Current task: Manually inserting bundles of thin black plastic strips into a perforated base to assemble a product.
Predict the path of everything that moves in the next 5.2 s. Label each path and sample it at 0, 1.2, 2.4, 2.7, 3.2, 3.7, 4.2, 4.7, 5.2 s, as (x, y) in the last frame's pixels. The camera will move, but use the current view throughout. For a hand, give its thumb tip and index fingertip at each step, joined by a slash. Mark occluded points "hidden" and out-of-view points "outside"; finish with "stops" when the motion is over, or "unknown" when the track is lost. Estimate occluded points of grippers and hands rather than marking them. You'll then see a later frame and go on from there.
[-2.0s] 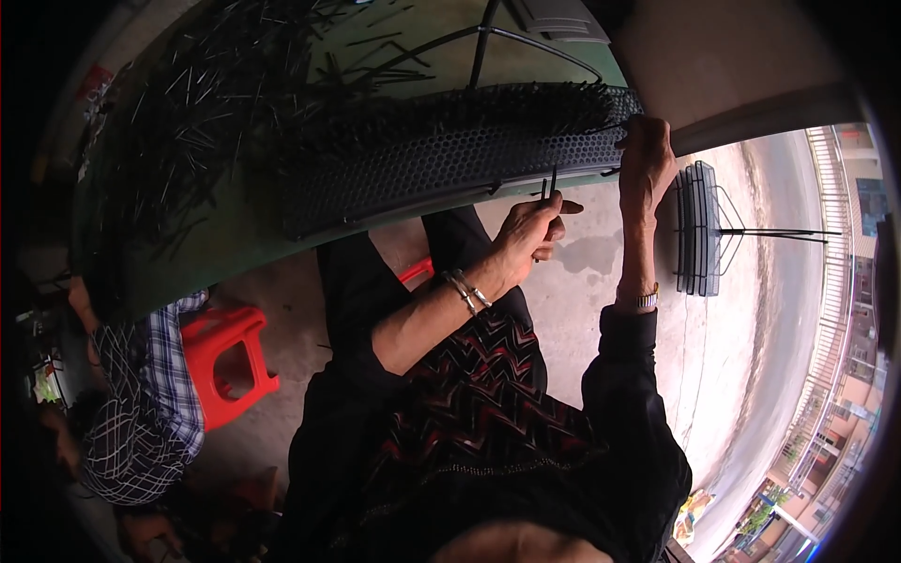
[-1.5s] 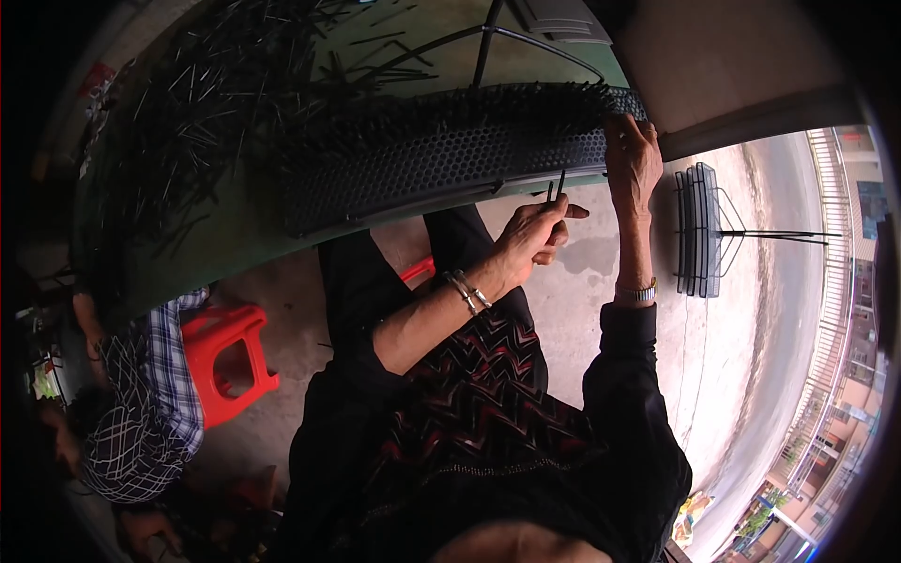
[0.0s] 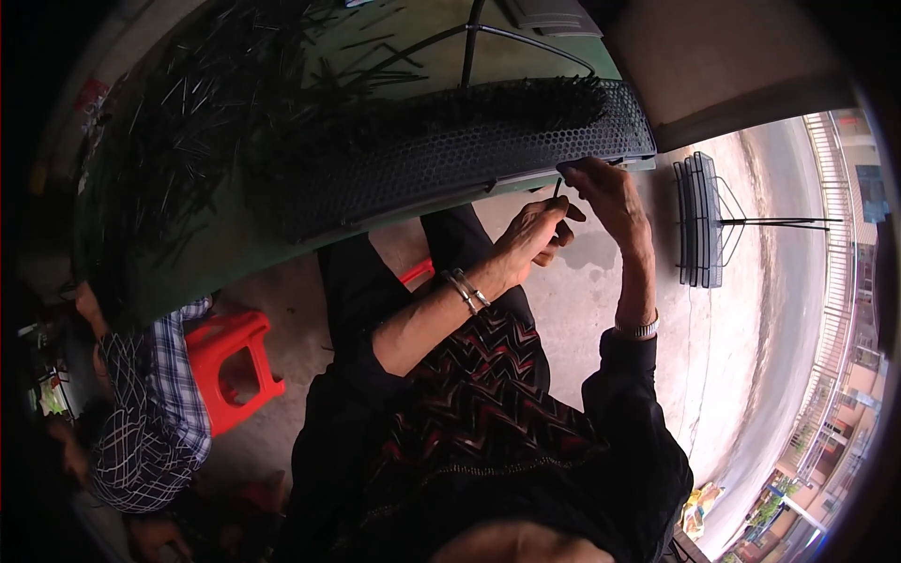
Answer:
bundle of black plastic strips: hidden hidden hidden (250, 94) (266, 123) (264, 133) (263, 125) (249, 121) (247, 123)
thin black plastic strip: (556, 189) (613, 108) hidden hidden hidden hidden hidden hidden hidden
left hand: (567, 198)/(580, 221) (557, 217)/(569, 226) (236, 195)/(245, 191) (242, 166)/(250, 165) (240, 134)/(255, 135) (256, 131)/(266, 132) (226, 120)/(255, 107) (225, 105)/(238, 99) (229, 101)/(242, 99)
right hand: (571, 172)/(570, 176) (619, 121)/(614, 111) (261, 112)/(269, 99) (248, 110)/(265, 88) (258, 111)/(270, 100) (253, 125)/(262, 115) (274, 121)/(272, 110) (249, 115)/(242, 102) (233, 113)/(229, 105)

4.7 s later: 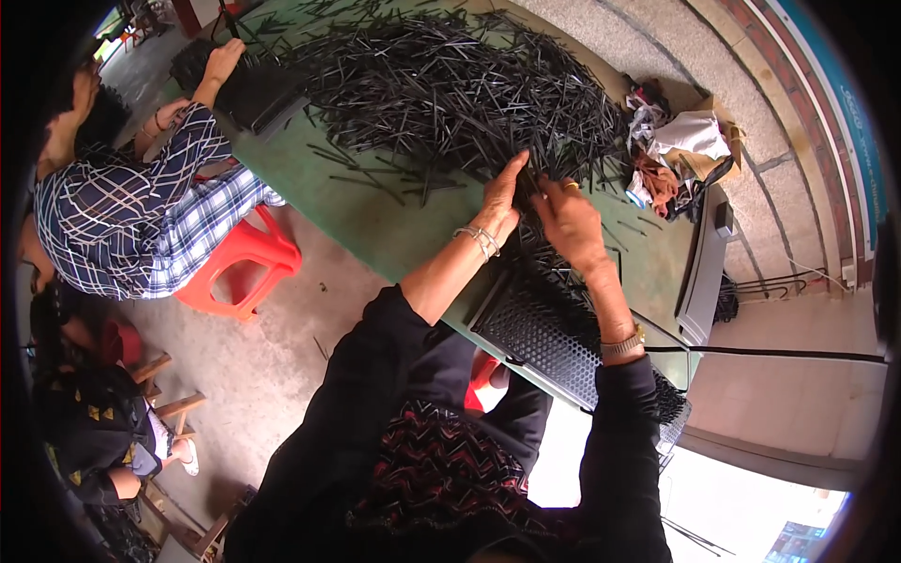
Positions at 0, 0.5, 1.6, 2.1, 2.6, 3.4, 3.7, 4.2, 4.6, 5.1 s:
bundle of black plastic strips: (524, 190) (523, 191) (492, 156) (508, 198) (510, 178) (518, 193) (485, 206) (492, 201) (481, 194) (479, 174)
left hand: (524, 153)/(529, 159) (531, 156)/(532, 164) (495, 129)/(495, 139) (520, 173)/(521, 177) (514, 197)/(500, 185) (516, 218)/(506, 201) (498, 186)/(504, 194) (490, 168)/(498, 179) (476, 156)/(491, 168) (488, 192)/(472, 172)
right hand: (539, 198)/(542, 179) (537, 182)/(539, 171) (579, 204)/(572, 204) (524, 192)/(525, 188) (482, 168)/(545, 141) (572, 135)/(549, 141) (598, 126)/(571, 127) (519, 141)/(502, 169) (477, 179)/(498, 177) (444, 180)/(499, 148)

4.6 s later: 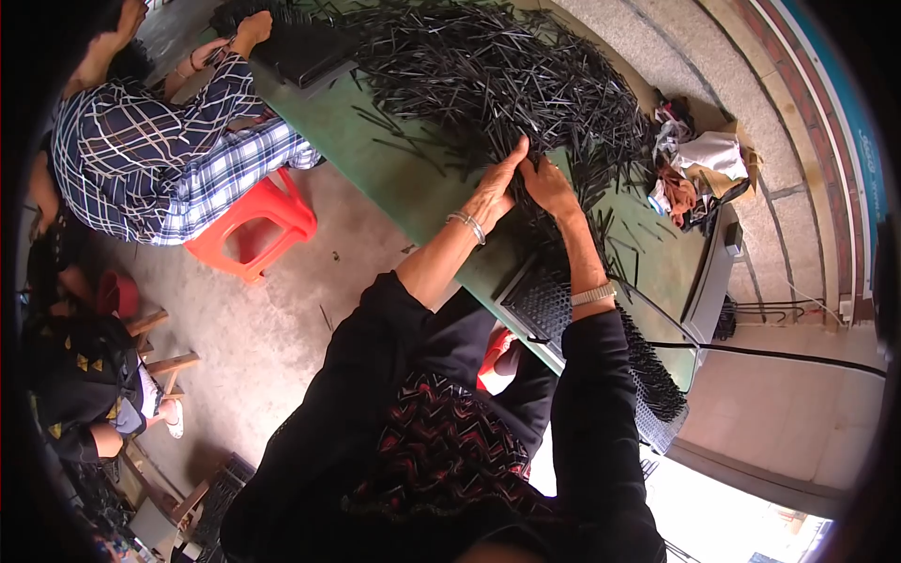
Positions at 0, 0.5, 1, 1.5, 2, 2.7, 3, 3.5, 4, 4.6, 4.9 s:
bundle of black plastic strips: (518, 176) (523, 155) (495, 178) (478, 173) (451, 160) (438, 202) (466, 207) (479, 221) (489, 218) (477, 215) (480, 222)
left hand: (522, 138)/(530, 153) (528, 174)/(514, 152) (512, 188)/(505, 171) (494, 184)/(486, 173) (474, 163)/(466, 155) (447, 180)/(452, 182) (471, 190)/(477, 189) (499, 216)/(500, 220) (508, 226)/(498, 218) (500, 225)/(493, 216) (499, 201)/(498, 207)
right hand: (517, 160)/(534, 163) (492, 154)/(545, 133) (499, 167)/(501, 155) (507, 209)/(508, 205) (468, 244)/(481, 235) (494, 223)/(493, 213) (486, 205)/(489, 201) (507, 199)/(510, 198) (616, 241)/(614, 236) (585, 275)/(587, 269) (565, 275)/(570, 262)

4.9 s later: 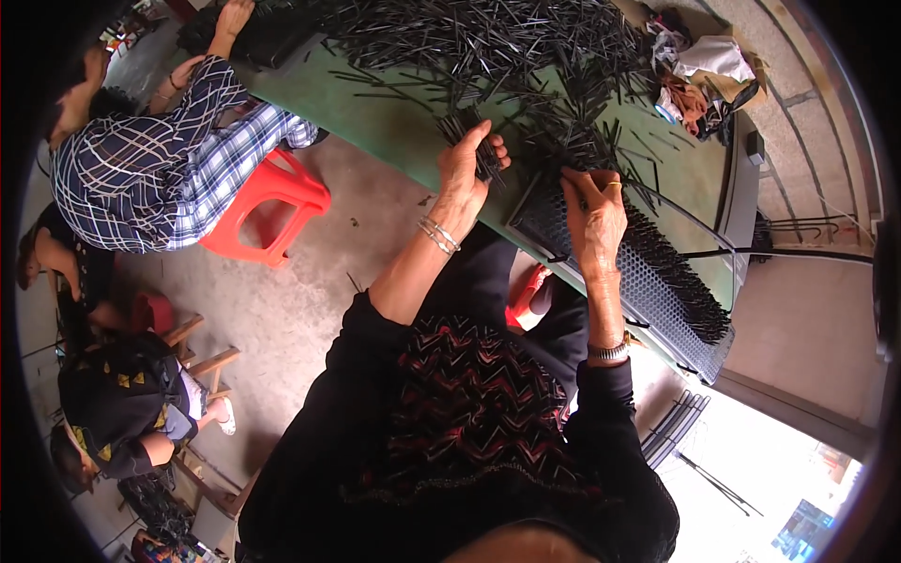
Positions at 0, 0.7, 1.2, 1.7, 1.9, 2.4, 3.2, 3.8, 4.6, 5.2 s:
bundle of black plastic strips: (473, 146) (532, 198) (528, 243) (529, 248) stops
thin black plastic strip: hidden (551, 254) (607, 208) (594, 177) (589, 170) hidden hidden hidden hidden hidden
thin black plastic strip: hidden hidden hidden hidden hidden hidden (565, 245) (599, 196) (581, 180) (577, 170)
left hand: (487, 122)/(489, 129) (538, 164)/(544, 177) (549, 228)/(551, 235) (549, 239)/(549, 249) (550, 243)/(550, 253) (557, 250)/(562, 262) (561, 261)/(562, 262) (555, 246)/(558, 248) (550, 248)/(559, 251) (551, 251)/(554, 256)
right hand: (571, 183)/(573, 168) (581, 242)/(577, 241) (618, 202)/(617, 208) (602, 175)/(606, 183) (591, 174)/(598, 182) (575, 186)/(581, 171) (573, 237)/(566, 231) (613, 186)/(613, 183) (591, 186)/(592, 178) (585, 185)/(587, 171)

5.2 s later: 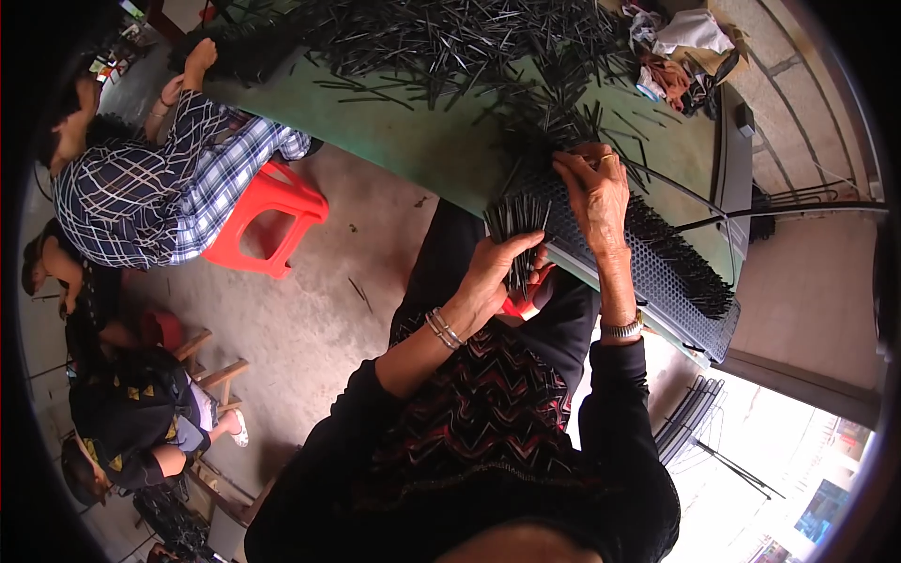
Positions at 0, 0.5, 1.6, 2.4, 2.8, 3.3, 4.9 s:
bundle of black plastic strips: (520, 235) (529, 240) (528, 242) (530, 252) stops
thin black plastic strip: hidden hidden (558, 251) (595, 186) (593, 184) (595, 185) (581, 167)
right hand: (566, 166)/(566, 151) (561, 221)/(557, 216) (574, 223)/(570, 221) (604, 179)/(605, 174) (601, 176)/(603, 171) (603, 178)/(604, 171) (587, 179)/(587, 166)

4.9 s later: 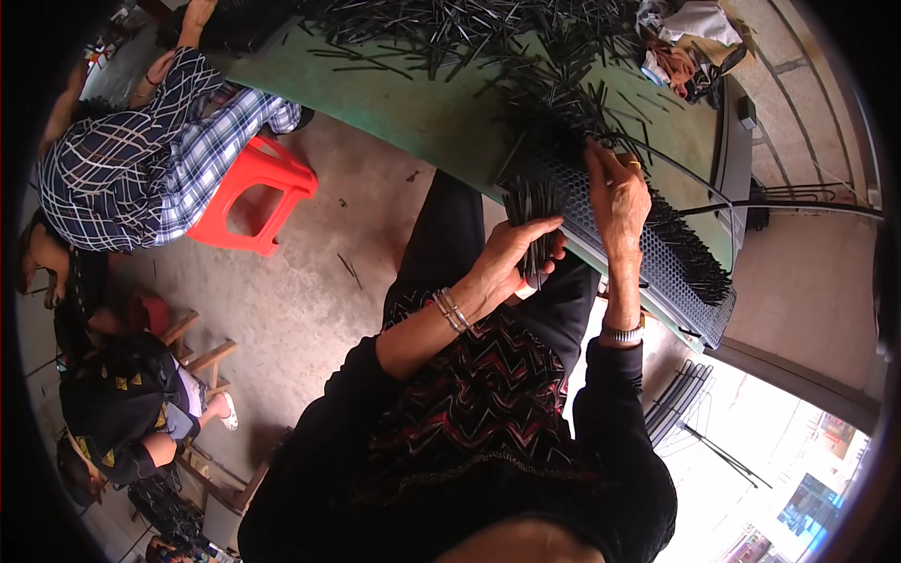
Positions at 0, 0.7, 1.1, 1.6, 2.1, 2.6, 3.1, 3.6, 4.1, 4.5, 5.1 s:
bundle of black plastic strips: (532, 225) (541, 229) (541, 234) (540, 242) (540, 241) (542, 239) (548, 242) (547, 246) (550, 244) (547, 247) (557, 250)
thin black plastic strip: hidden hidden (571, 241) (623, 197) (612, 184) hidden hidden hidden hidden hidden hidden
thin black plastic strip: hidden hidden hidden hidden hidden hidden (578, 237) (636, 212) (631, 191) (619, 183) hidden
left hand: (557, 219)/(557, 227) (566, 225)/(571, 233) (567, 235)/(569, 241) (564, 233)/(567, 242) (564, 233)/(563, 242) (566, 234)/(565, 241) (573, 246)/(572, 246) (573, 243)/(573, 248) (572, 240)/(574, 246) (569, 238)/(571, 250) (581, 245)/(579, 252)
right hand: (594, 156)/(594, 143) (579, 203)/(574, 199) (590, 210)/(586, 211) (634, 193)/(632, 190) (620, 188)/(620, 180) (605, 192)/(614, 173) (588, 223)/(584, 218) (647, 200)/(643, 197) (638, 181)/(636, 179) (623, 192)/(626, 181) (598, 218)/(611, 194)

